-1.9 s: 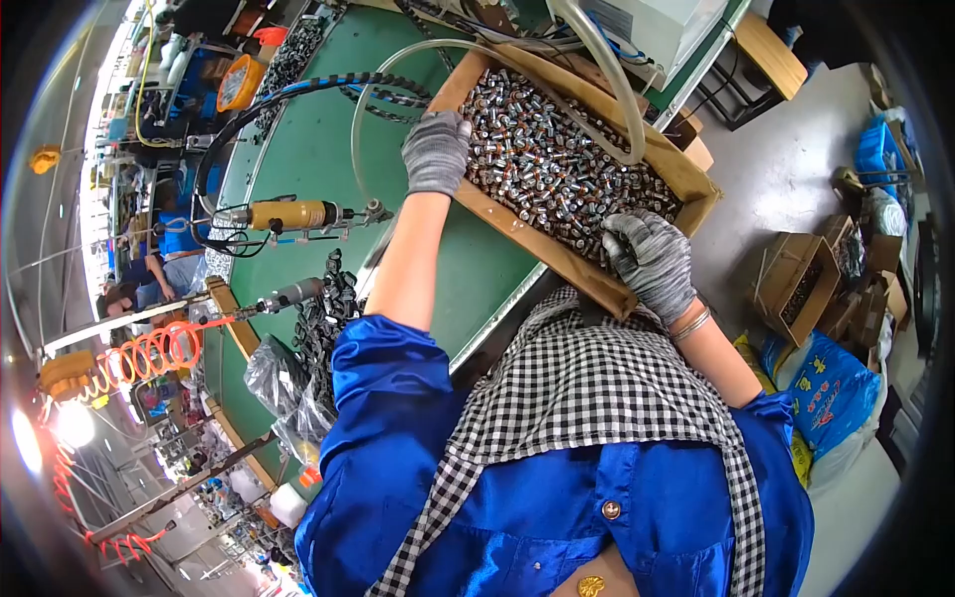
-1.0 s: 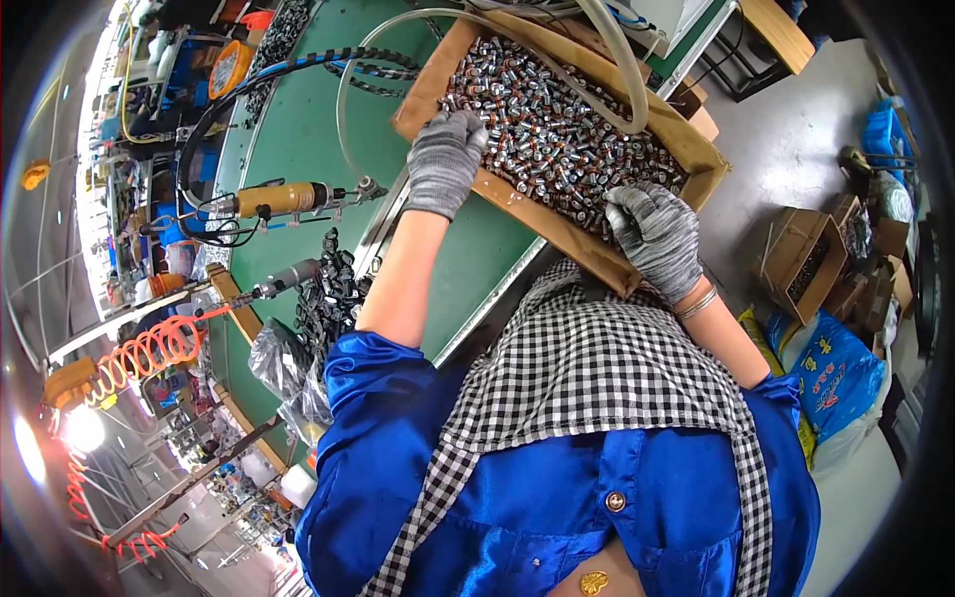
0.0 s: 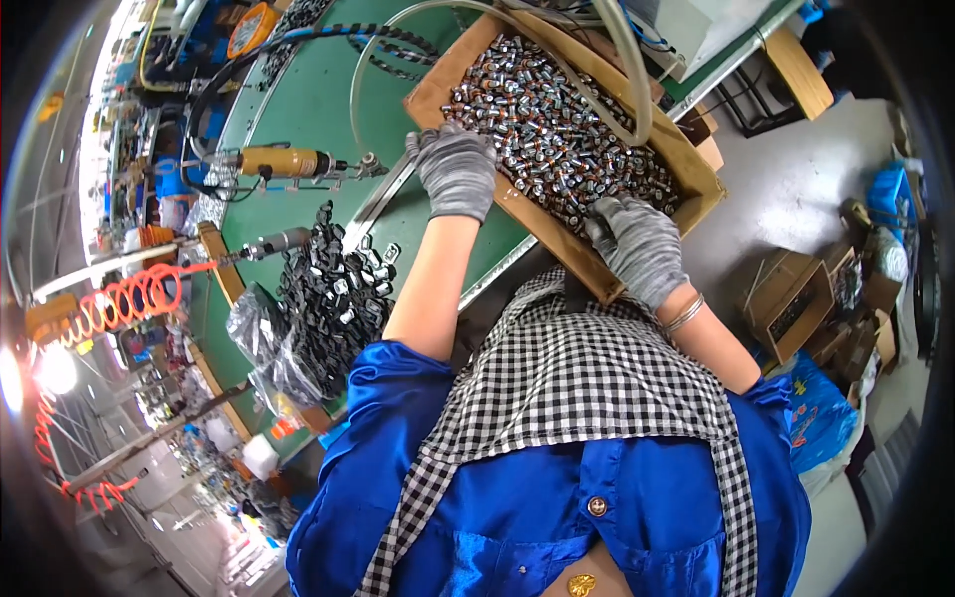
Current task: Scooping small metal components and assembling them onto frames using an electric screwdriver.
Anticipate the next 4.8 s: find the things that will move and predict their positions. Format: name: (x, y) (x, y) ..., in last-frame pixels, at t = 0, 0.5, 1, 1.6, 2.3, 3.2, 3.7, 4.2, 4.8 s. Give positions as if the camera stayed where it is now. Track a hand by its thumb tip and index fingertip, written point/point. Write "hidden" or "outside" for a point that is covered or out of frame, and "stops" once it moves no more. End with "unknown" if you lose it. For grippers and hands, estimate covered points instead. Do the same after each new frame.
left hand: (487, 152)/(466, 140) (496, 212)/(478, 199) (497, 241)/(485, 229) stops
right hand: (600, 220)/(603, 203) (501, 111)/(493, 99) (514, 123)/(497, 124) (517, 116)/(505, 111) (535, 37)/(531, 32) (530, 128)/(530, 128) (521, 136)/(521, 130) (518, 143)/(513, 139) (500, 181)/(485, 169)

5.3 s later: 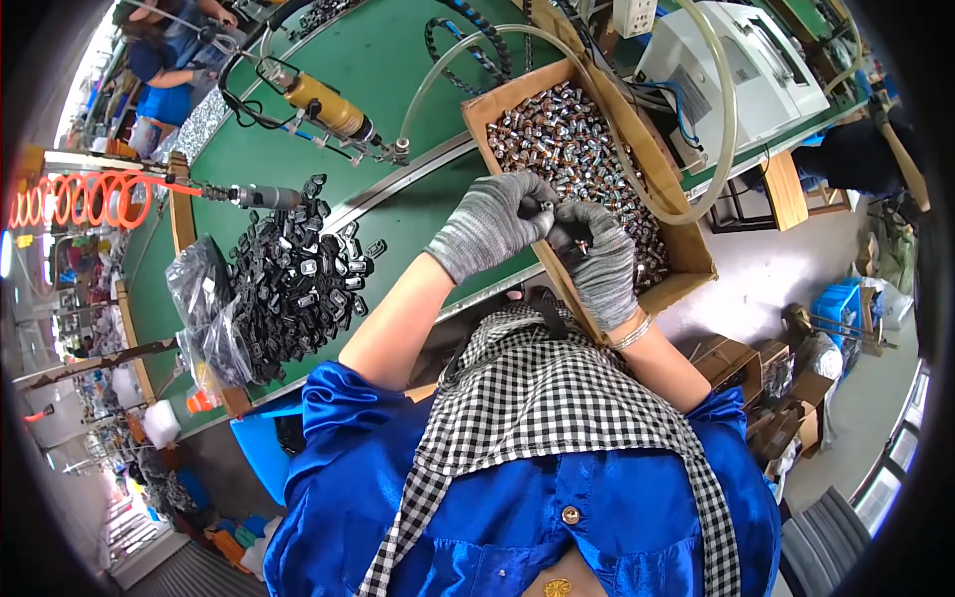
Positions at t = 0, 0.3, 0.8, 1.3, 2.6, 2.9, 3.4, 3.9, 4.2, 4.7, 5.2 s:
left hand: (545, 220)/(544, 205) (513, 119)/(509, 113) (517, 108)/(523, 106) (524, 176)/(520, 169) (501, 173)/(492, 159) stops
right hand: (557, 234)/(566, 219) (601, 283)/(606, 269) (599, 290)/(603, 277) (597, 289)/(601, 278) (557, 177)/(551, 174) (548, 175)/(544, 168) (529, 173)/(528, 155) (546, 168)/(534, 161) (545, 173)/(540, 165) (552, 172)/(543, 163) (585, 185)/(582, 172)

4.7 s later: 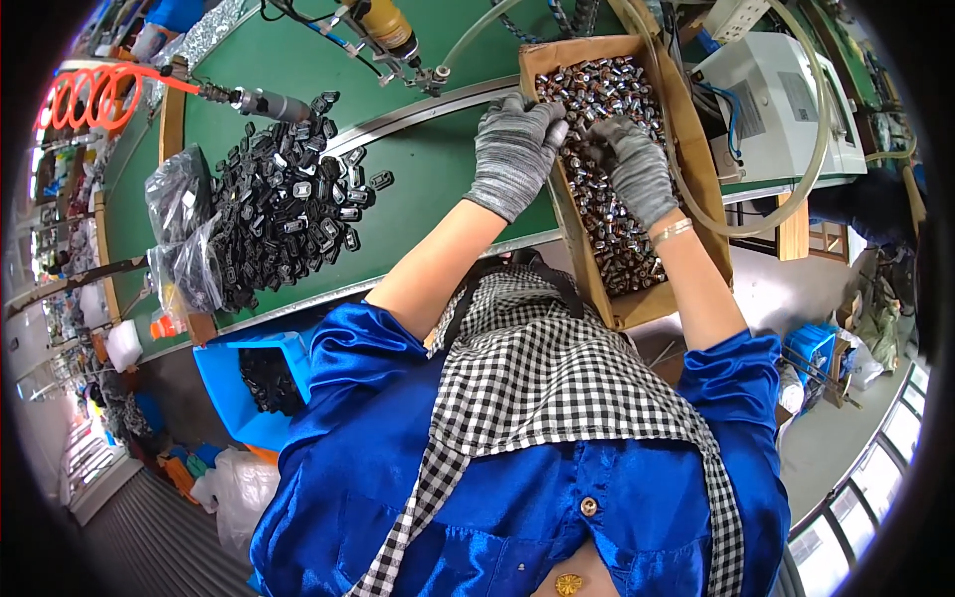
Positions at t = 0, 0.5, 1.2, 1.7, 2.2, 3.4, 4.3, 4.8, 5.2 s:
left hand: (561, 126)/(556, 109) (634, 148)/(626, 138) (565, 93)/(571, 77) (544, 120)/(533, 120) (521, 96)/(510, 84) (554, 92)/(540, 71) (531, 90)/(519, 70) (548, 90)/(536, 71) (544, 95)/(524, 79)
right hand: (596, 142)/(590, 130) (644, 167)/(643, 153) (643, 255)/(656, 242) (633, 262)/(643, 253) (631, 260)/(636, 246) stops

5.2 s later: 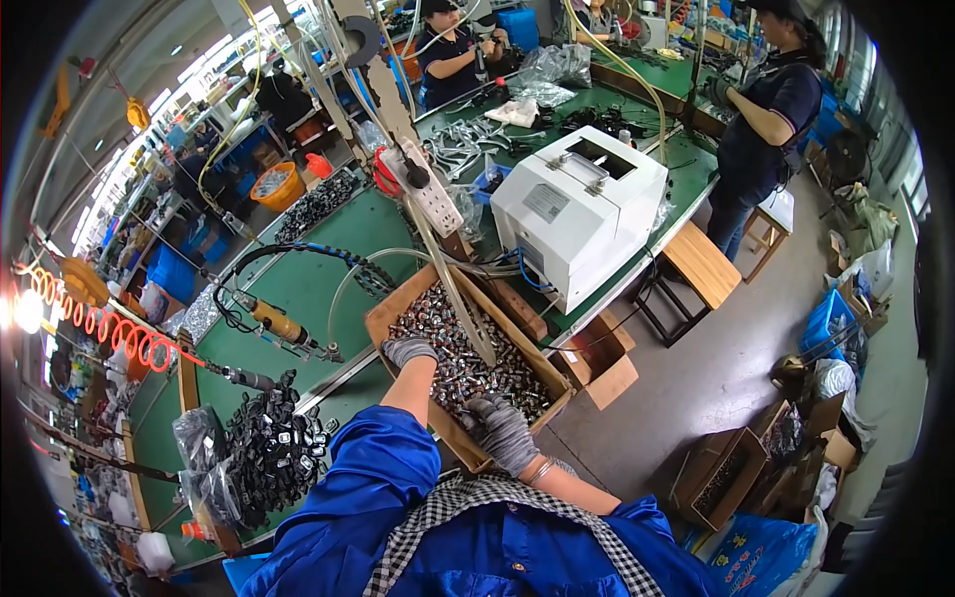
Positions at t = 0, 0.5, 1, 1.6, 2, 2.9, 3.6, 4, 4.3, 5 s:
left hand: (420, 332)/(407, 326) (419, 334)/(408, 329) (421, 330)/(408, 321) (421, 332)/(408, 328) (424, 351)/(413, 352) (412, 327)/(408, 314) (413, 321)/(408, 306) (419, 327)/(411, 313) (428, 331)/(419, 315) (436, 419)/(441, 423)

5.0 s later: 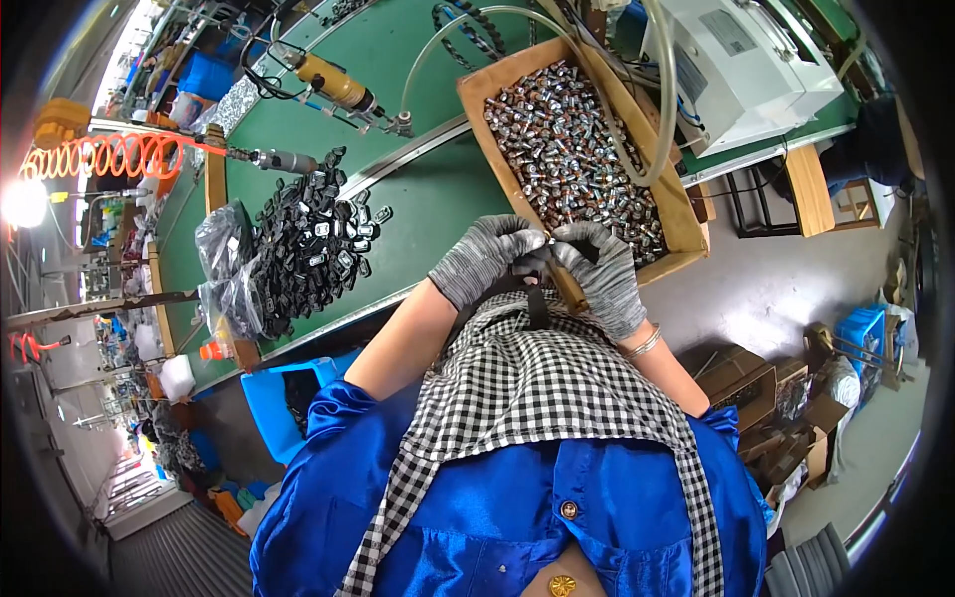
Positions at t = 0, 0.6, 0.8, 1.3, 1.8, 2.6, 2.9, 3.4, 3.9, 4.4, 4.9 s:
left hand: (538, 234)/(539, 240) (527, 239)/(529, 228) (527, 245)/(528, 229) (533, 220)/(535, 202) (549, 83)/(550, 78) (571, 188)/(575, 171) (589, 234)/(596, 215) (496, 377)/(494, 370) (499, 440)/(496, 436) (468, 378)/(464, 375) (435, 360)/(428, 358)
right hand: (562, 248)/(562, 236) (547, 244)/(550, 233) (549, 245)/(551, 239) (569, 237)/(573, 233) (583, 259)/(589, 251) (570, 246)/(577, 244) (601, 284)/(608, 269) (645, 382)/(648, 374) (599, 383)/(603, 373) (541, 289)/(547, 279) (519, 190)/(522, 189)

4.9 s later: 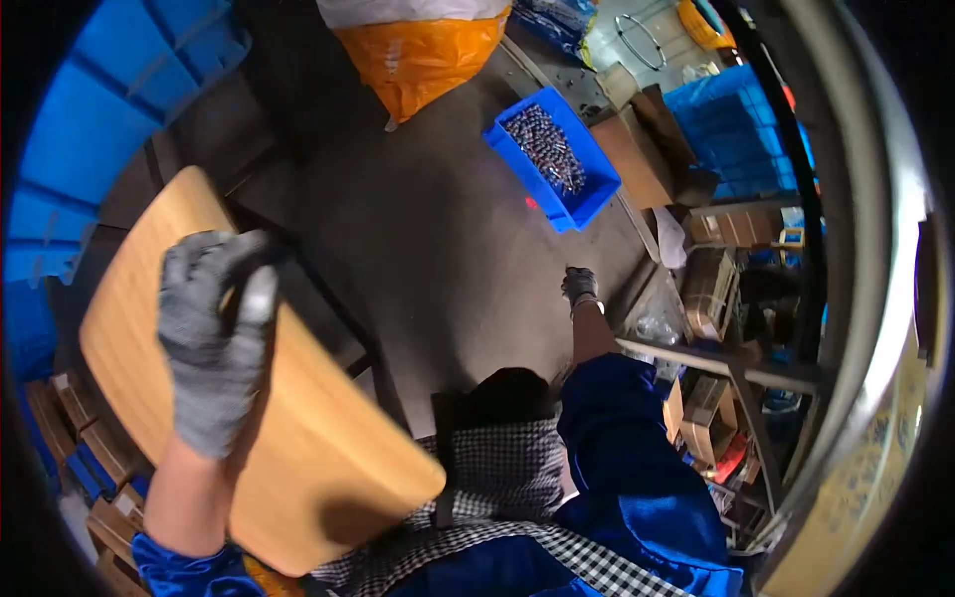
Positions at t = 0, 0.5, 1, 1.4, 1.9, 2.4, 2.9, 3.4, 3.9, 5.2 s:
small blue bin of metal parts: (552, 158) (559, 160) (568, 147) (575, 105) (573, 116) (573, 119) (571, 119) (573, 115) (564, 139) (603, 125)
left hand: (260, 274)/(257, 245) (272, 308)/(270, 273) (247, 211)/(246, 173) (294, 26)/(299, 6) (284, 16)/outside (252, 34)/(254, 10) (220, 82)/(217, 58) (232, 84)/(231, 56) (226, 182)/(227, 141) (279, 163)/(289, 138)
right hand: (568, 266)/(569, 269) (572, 229)/(580, 220) (558, 236)/(560, 239) (543, 251)/(539, 260) (541, 244)/(534, 249) (536, 251)/(536, 250) (550, 242)/(549, 242) (560, 238)/(558, 237) (574, 237)/(574, 235) (534, 263)/(529, 264)

